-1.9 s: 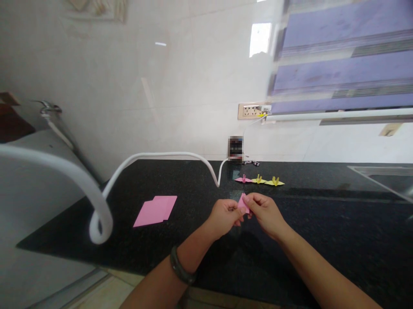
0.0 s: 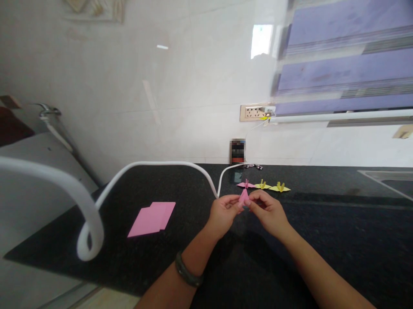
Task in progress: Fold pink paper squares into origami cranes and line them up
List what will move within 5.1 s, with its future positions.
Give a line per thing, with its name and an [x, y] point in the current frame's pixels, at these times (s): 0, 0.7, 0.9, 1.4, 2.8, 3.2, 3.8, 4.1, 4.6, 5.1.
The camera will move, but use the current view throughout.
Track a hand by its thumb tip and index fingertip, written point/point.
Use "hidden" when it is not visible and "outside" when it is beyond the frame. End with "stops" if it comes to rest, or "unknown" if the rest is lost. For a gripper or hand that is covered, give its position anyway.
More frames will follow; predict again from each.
pink origami crane: [244, 198] [245, 202] [245, 204] [245, 206] [242, 203] [241, 199] [241, 200] [240, 201] [243, 204] [243, 206]
left hand: [244, 204]/[243, 200] [246, 210]/[245, 207] [246, 210]/[245, 207] [245, 207]/[243, 206] [239, 204]/[237, 201] [243, 205]/[248, 200] [243, 206]/[248, 204] [244, 207]/[249, 208] [243, 209]/[242, 202] [244, 209]/[241, 205]
right hand: [248, 202]/[247, 203] [250, 208]/[249, 208] [251, 210]/[248, 210] [252, 205]/[248, 202] [245, 206]/[247, 212] [244, 210]/[241, 208] [246, 205]/[246, 205] stops

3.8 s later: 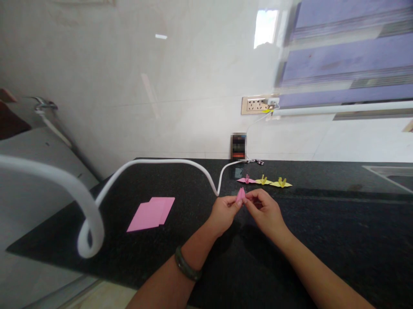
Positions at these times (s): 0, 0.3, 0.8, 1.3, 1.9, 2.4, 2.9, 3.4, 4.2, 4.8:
pink origami crane: [241, 196] [240, 196] [243, 199] [243, 201] [243, 203] [242, 203] [241, 201] [242, 201] [241, 205] [239, 212]
left hand: [243, 202]/[248, 199] [244, 203]/[249, 203] [243, 204]/[242, 197] [244, 204]/[241, 200] [244, 206]/[238, 200] [242, 200]/[243, 203] [241, 200]/[242, 198] [240, 201]/[241, 203] [242, 199]/[243, 199] [242, 200]/[244, 208]
right hand: [247, 200]/[247, 201] [245, 201]/[244, 200] [249, 198]/[246, 199] [247, 201]/[244, 201] [249, 208]/[243, 205] [249, 206]/[242, 205] [246, 203]/[245, 206] [244, 206]/[244, 207] [243, 207]/[247, 212] [246, 203]/[244, 204]

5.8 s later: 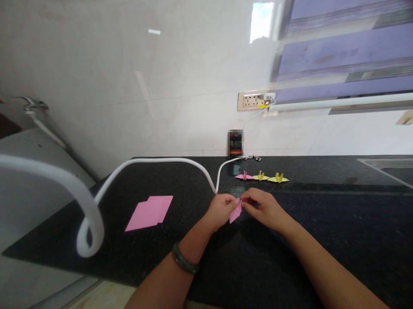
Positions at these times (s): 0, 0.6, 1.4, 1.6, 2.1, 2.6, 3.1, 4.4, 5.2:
pink origami crane: [236, 211] [235, 209] [234, 205] [234, 205] [234, 204] [235, 206] [238, 199] [240, 198] [239, 195]
left hand: [241, 200]/[241, 207] [241, 199]/[242, 205] [239, 196]/[240, 204] [239, 196]/[240, 205] [238, 197]/[239, 205] [238, 194]/[239, 195] [240, 197]/[238, 202] stops
right hand: [246, 204]/[241, 202] [247, 203]/[244, 204] [245, 205]/[242, 208] [244, 206]/[242, 208] [246, 205]/[241, 207] [242, 203]/[243, 209] [246, 198]/[248, 205] stops

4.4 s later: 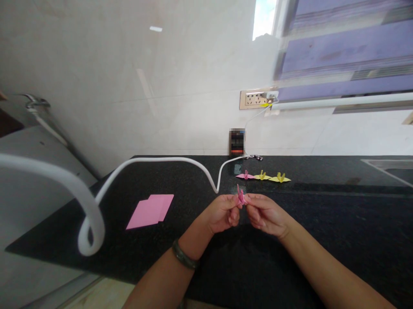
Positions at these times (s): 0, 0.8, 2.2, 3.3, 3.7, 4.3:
pink origami crane: [241, 197] [240, 194] [239, 197] [245, 209] [250, 210] [246, 206]
left hand: [238, 197]/[240, 206] [237, 195]/[240, 204] [233, 193]/[234, 206] [244, 206]/[242, 218] [246, 206]/[246, 218] [240, 204]/[243, 215]
right hand: [245, 198]/[243, 205] [245, 196]/[245, 204] [246, 199]/[242, 202] [247, 208]/[246, 217] [248, 211]/[247, 222] [249, 204]/[247, 215]

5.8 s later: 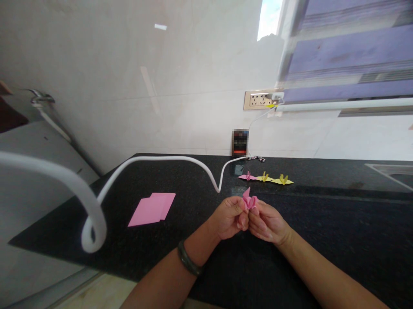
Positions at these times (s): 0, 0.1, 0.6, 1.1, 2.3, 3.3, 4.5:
pink origami crane: [249, 201] [250, 200] [249, 198] [248, 198] [248, 205] [247, 199] [248, 192]
left hand: [243, 201]/[243, 216] [243, 201]/[245, 215] [243, 198]/[246, 212] [243, 198]/[247, 209] [243, 205]/[245, 216] [237, 197]/[240, 206] [224, 184]/[231, 195]

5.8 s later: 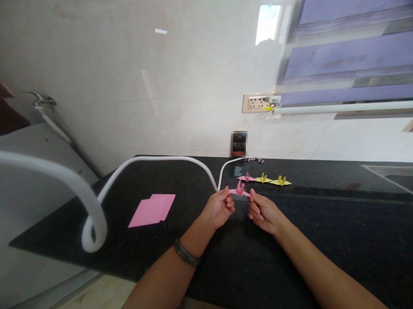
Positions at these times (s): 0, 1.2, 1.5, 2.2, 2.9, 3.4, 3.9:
pink origami crane: [240, 191] [241, 191] [243, 190] [237, 201] [253, 192] [285, 184] [286, 189]
right hand: [253, 190]/[251, 201] [255, 190]/[254, 198] [256, 189]/[255, 197] [254, 193]/[254, 198] [261, 188]/[260, 191] [294, 180]/[295, 184] [292, 185]/[294, 189]

